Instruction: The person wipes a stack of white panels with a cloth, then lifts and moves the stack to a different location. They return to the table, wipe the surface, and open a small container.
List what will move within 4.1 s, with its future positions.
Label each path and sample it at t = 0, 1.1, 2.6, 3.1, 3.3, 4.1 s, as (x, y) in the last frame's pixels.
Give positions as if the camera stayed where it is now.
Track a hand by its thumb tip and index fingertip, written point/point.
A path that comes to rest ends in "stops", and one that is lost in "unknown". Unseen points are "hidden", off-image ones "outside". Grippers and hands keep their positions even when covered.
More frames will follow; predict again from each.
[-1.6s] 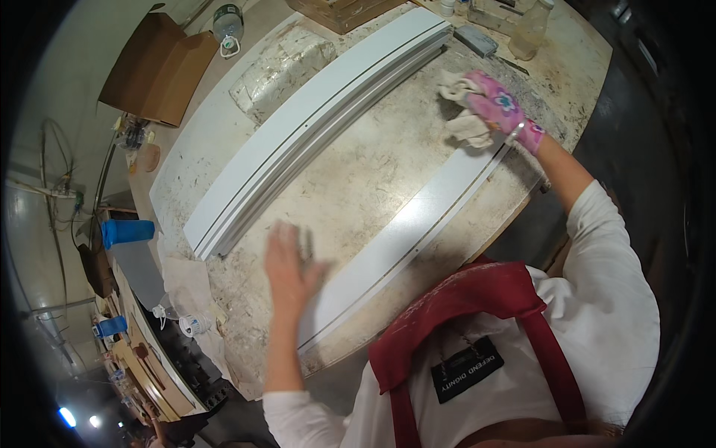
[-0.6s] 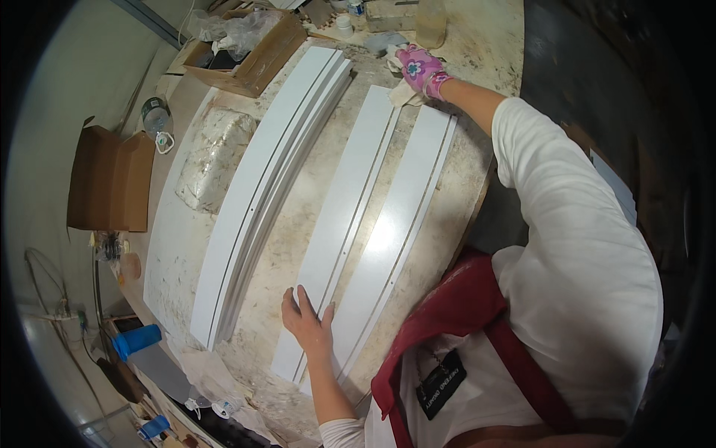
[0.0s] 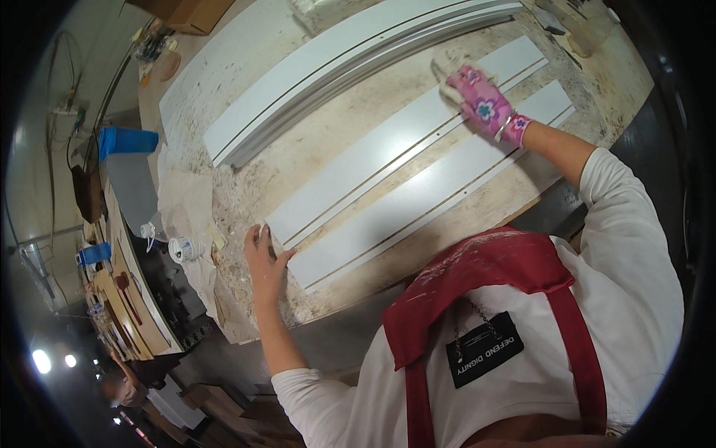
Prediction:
off-white wiping cloth: (450, 76) (499, 115) (346, 182) (572, 69) (537, 61) (407, 92)
long white grooved panel: (436, 188) (426, 185) (451, 154) (448, 159) (433, 172) (434, 196)
long white grooved panel: (397, 137) (388, 148) (452, 146) (451, 152) (434, 165) (431, 190)
long white grooved panel: (341, 47) (341, 47) (341, 47) (341, 47) (341, 47) (375, 125)
left hand: (291, 255)/(264, 227) (351, 260)/(331, 224) (334, 239)/(317, 225) (336, 251)/(324, 234) (343, 263)/(331, 234) (345, 174)/(323, 127)
right hand: (456, 103)/(441, 81) (507, 152)/(485, 119) (367, 207)/(355, 199) (574, 47)/(569, 37) (536, 35)/(527, 15) (425, 104)/(409, 95)

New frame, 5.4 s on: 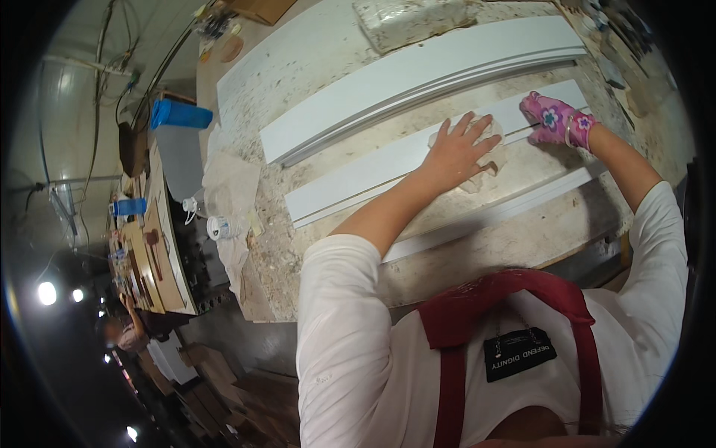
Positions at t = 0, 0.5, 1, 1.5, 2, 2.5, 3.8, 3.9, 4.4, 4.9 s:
off-white wiping cloth: (468, 170) (294, 223) (278, 223) (399, 169) (293, 213) (273, 227) (474, 32) (508, 21) (540, 60) (454, 150)
long white grooved panel: (425, 151) (430, 149) (420, 135) (429, 143) (441, 146) (487, 203) hidden hidden hidden hidden
long white grooved panel: (414, 69) (414, 69) (414, 69) (414, 69) (414, 69) (414, 69) (414, 69) (414, 69) (443, 147) (433, 153)
left hand: (483, 166)/(488, 131) (304, 229)/(282, 199) (280, 207)/(267, 191) (395, 170)/(394, 134) (287, 211)/(279, 197) (269, 226)/(272, 208) (381, 118)/(360, 71) (382, 115)/(360, 69) (410, 183)/(401, 131) (416, 161)/(429, 138)
right hand: (530, 135)/(524, 111) (503, 148)/(477, 109) (493, 113)/(475, 96) (471, 116)/(477, 117) (494, 123)/(498, 112) (526, 219)/(512, 184) (468, 53)/(460, 39) (500, 41)/(493, 29) (545, 66)/(539, 48) (502, 147)/(485, 111)

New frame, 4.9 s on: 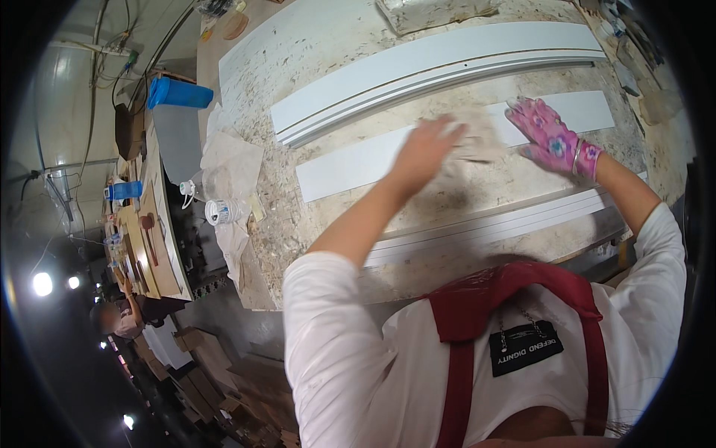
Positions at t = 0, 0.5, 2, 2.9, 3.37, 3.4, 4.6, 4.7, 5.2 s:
off-white wiping cloth: (475, 140) (366, 149) (479, 97) (492, 84) (647, 221) (639, 241) (549, 28) (606, 47) (393, 62)
long white grooved panel: (447, 140) (471, 131) (519, 204) hidden hidden hidden hidden hidden hidden
long white grooved panel: (436, 56) (436, 56) (436, 56) (479, 191) (495, 178) (496, 177) (478, 226) stops
left hand: (434, 147)/(450, 125) (373, 171)/(376, 128) (478, 132)/(473, 74) (449, 197)/(451, 166) (480, 204)/(485, 168) (481, 203)/(487, 168) (384, 106)/(370, 54) (394, 104)/(378, 49) (377, 75)/(376, 57)
right hand: (523, 143)/(510, 103) (512, 135)/(486, 104) (511, 209)/(508, 177) (516, 132)/(503, 106) (649, 209)/(650, 201) (643, 214)/(644, 205) (532, 42)/(533, 39) (598, 43)/(601, 42) (491, 80)/(482, 25)

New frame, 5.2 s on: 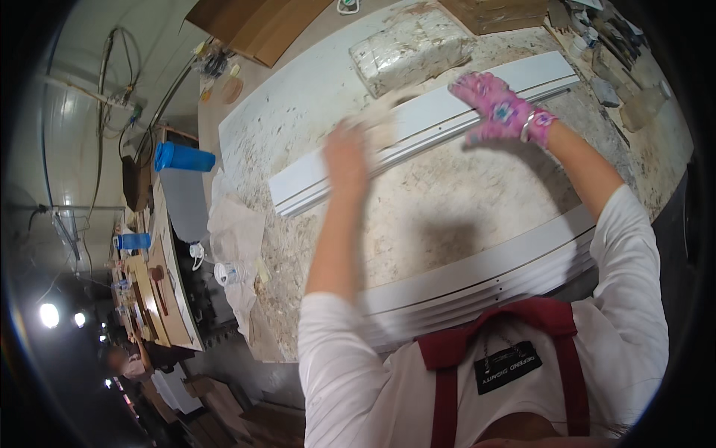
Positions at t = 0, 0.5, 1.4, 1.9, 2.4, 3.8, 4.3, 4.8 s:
off-white wiping cloth: (375, 129) (302, 219) (277, 270) (320, 187) (408, 125) (553, 146) (499, 109) (501, 73)
long white grooved panel: (414, 121) (417, 135) (442, 233) (469, 264) (469, 263) (469, 263) hidden hidden
long white grooved panel: hidden hidden (431, 117) (431, 117) (431, 117) (459, 244) (469, 250) (469, 250)
left hand: (361, 144)/(359, 126) (301, 210)/(288, 184) (295, 261)/(290, 245) (293, 194)/(278, 173) (392, 174)/(359, 124) (348, 294)/(346, 280) (370, 173)/(351, 132) (355, 186)/(364, 157)
right hand: (465, 135)/(452, 79) (480, 140)/(451, 93) (495, 205)/(487, 198) (521, 256)/(502, 243) (420, 160)/(401, 121) (583, 192)/(571, 169) (498, 122)/(491, 91) (487, 88)/(492, 80)

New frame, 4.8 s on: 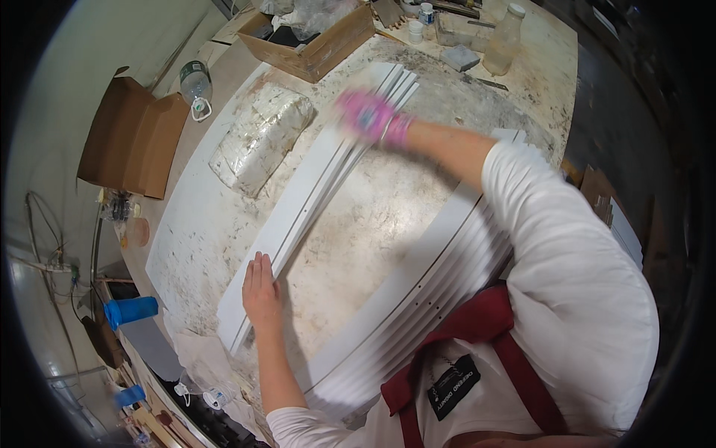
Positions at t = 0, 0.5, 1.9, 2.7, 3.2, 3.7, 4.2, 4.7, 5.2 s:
off-white wiping cloth: (349, 110) (338, 194) (239, 367) (284, 345) (267, 299) (239, 323) (301, 281) (307, 289) (224, 336)
long white grooved panel: (296, 196) (371, 226) (367, 256) (358, 250) (342, 218) (376, 253) (397, 277) stops
long white grooved panel: hidden (304, 189) (304, 189) (304, 189) (304, 189) (304, 189) (315, 196) (357, 248) (354, 253)
left hand: (271, 283)/(264, 257) (316, 311)/(312, 297) (214, 368)/(213, 359) (277, 329)/(263, 327) (289, 271)/(279, 258) (226, 305)/(210, 300) (303, 273)/(275, 244) (358, 265)/(349, 249) (230, 342)/(216, 335)
right hand: (341, 132)/(344, 121) (374, 239)/(343, 217) (429, 216)/(388, 211) (408, 205)/(382, 191) (377, 184)/(366, 171) (406, 228)/(396, 212) (365, 197)/(325, 171) (388, 227)/(347, 215) (395, 248)/(350, 217)

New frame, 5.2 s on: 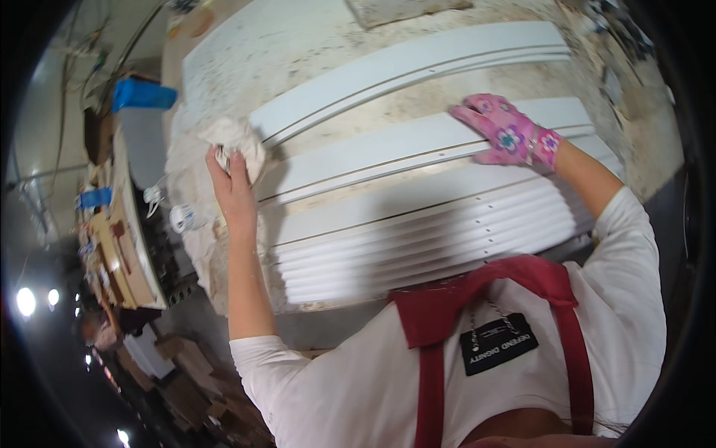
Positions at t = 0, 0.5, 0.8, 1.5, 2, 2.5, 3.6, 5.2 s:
off-white wiping cloth: (237, 148) (457, 118) (604, 85) (556, 115) (436, 72) (433, 34) (356, 132) (563, 24)
long white grooved panel: (414, 146) (414, 151) (446, 136) (444, 180) (444, 180) (444, 180) (444, 180) hidden
long white grooved panel: (403, 63) (403, 63) (403, 63) (403, 63) (424, 74) (432, 72) (412, 148) (462, 167)
long white grooved panel: hidden hidden hidden hidden hidden hidden (393, 91) (403, 53)
left hand: (242, 158)/(227, 145) (404, 178)/(404, 129) (406, 168)/(407, 140) (417, 191)/(423, 158) (360, 129)/(345, 81) (438, 60)/(423, 40) (400, 169)/(409, 141) (352, 72)/(347, 73)
right hand: (479, 161)/(456, 104) (491, 145)/(468, 124) (607, 99)/(602, 78) (541, 143)/(536, 131) (435, 74)/(436, 52) (455, 89)/(442, 35) (475, 133)/(482, 127) (560, 20)/(559, 0)

